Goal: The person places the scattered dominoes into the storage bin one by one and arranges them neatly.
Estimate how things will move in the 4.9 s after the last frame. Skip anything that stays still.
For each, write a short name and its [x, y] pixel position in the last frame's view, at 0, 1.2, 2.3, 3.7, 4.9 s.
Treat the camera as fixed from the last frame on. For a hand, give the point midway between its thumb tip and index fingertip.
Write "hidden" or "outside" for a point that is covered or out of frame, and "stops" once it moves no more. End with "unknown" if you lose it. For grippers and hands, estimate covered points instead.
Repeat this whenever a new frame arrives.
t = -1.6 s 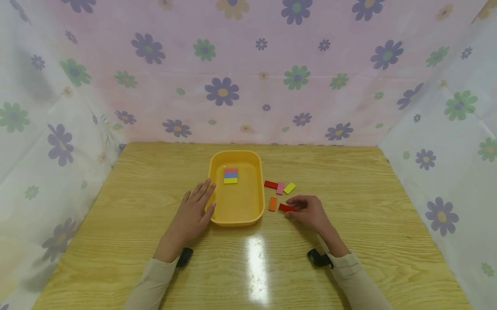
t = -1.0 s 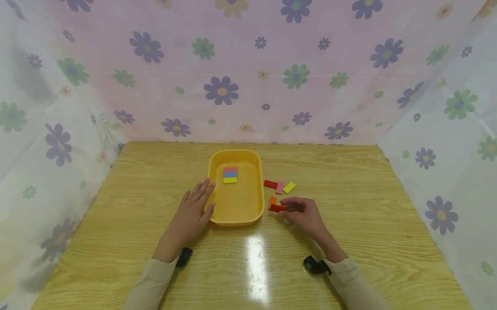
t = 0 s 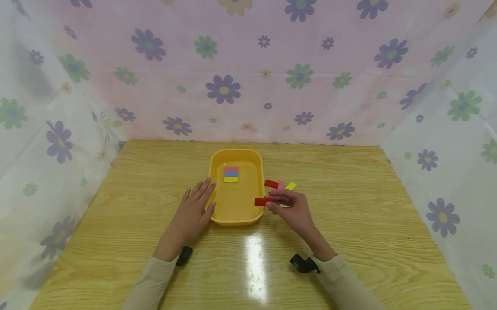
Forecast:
red domino: [262, 202] [234, 173] [234, 185] stops
right hand: [263, 199] [233, 169] [233, 183] [232, 180] [286, 180]

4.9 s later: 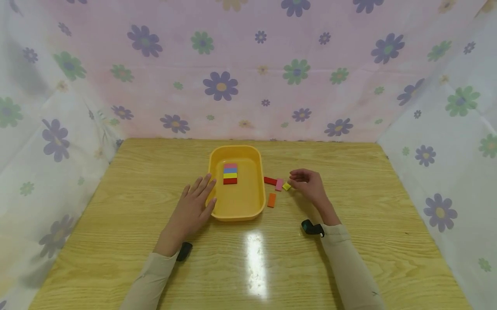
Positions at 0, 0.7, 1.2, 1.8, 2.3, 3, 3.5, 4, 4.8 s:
yellow domino: [287, 185] [288, 185] [290, 187] [291, 190] [291, 190] [283, 193] [270, 192] [248, 179] [230, 178]
right hand: [284, 177] [283, 184] [286, 189] [286, 192] [287, 191] [280, 192] [270, 188] [249, 174] [229, 172]

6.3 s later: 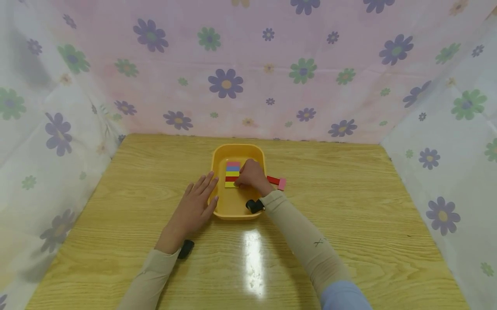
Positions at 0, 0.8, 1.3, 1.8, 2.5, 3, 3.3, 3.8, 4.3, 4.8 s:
right hand: [236, 182] [247, 160] [275, 173] [273, 199] [273, 205] [272, 203] [271, 205] [277, 204] [278, 201] [280, 199]

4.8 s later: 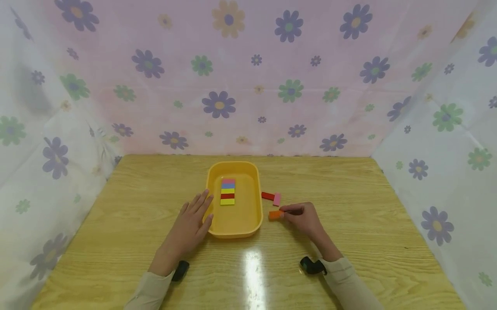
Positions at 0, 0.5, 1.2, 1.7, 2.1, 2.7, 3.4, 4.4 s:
orange domino: [276, 214] [275, 210] [255, 206] [235, 183] [228, 187] [231, 209] [230, 208] [226, 207]
right hand: [275, 212] [274, 209] [256, 204] [237, 181] [226, 183] [229, 206] stops

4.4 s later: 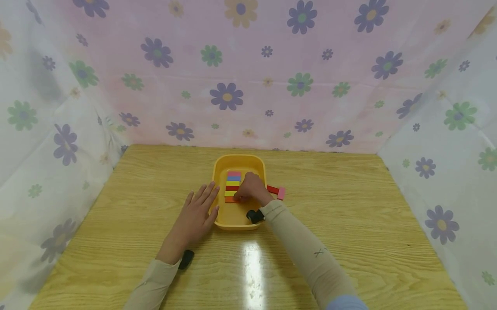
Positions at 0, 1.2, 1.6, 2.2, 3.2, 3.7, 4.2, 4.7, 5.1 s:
pink domino: [281, 194] [281, 194] [282, 193] [288, 197] [288, 198] [287, 195] [275, 192] [242, 196] [231, 199]
right hand: [232, 198] [260, 167] [273, 190] [281, 196] [285, 199] [284, 196] [272, 194] [240, 195] [228, 194]

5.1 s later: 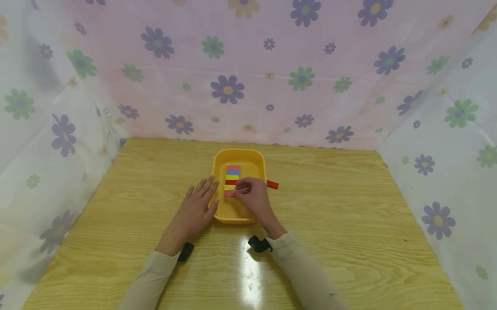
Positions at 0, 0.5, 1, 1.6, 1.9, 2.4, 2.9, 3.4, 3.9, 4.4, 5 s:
right hand: [228, 189] [230, 195] [231, 194] [231, 193] [236, 181] [269, 172] [270, 184] [269, 185] [270, 186] [274, 183] [275, 177]

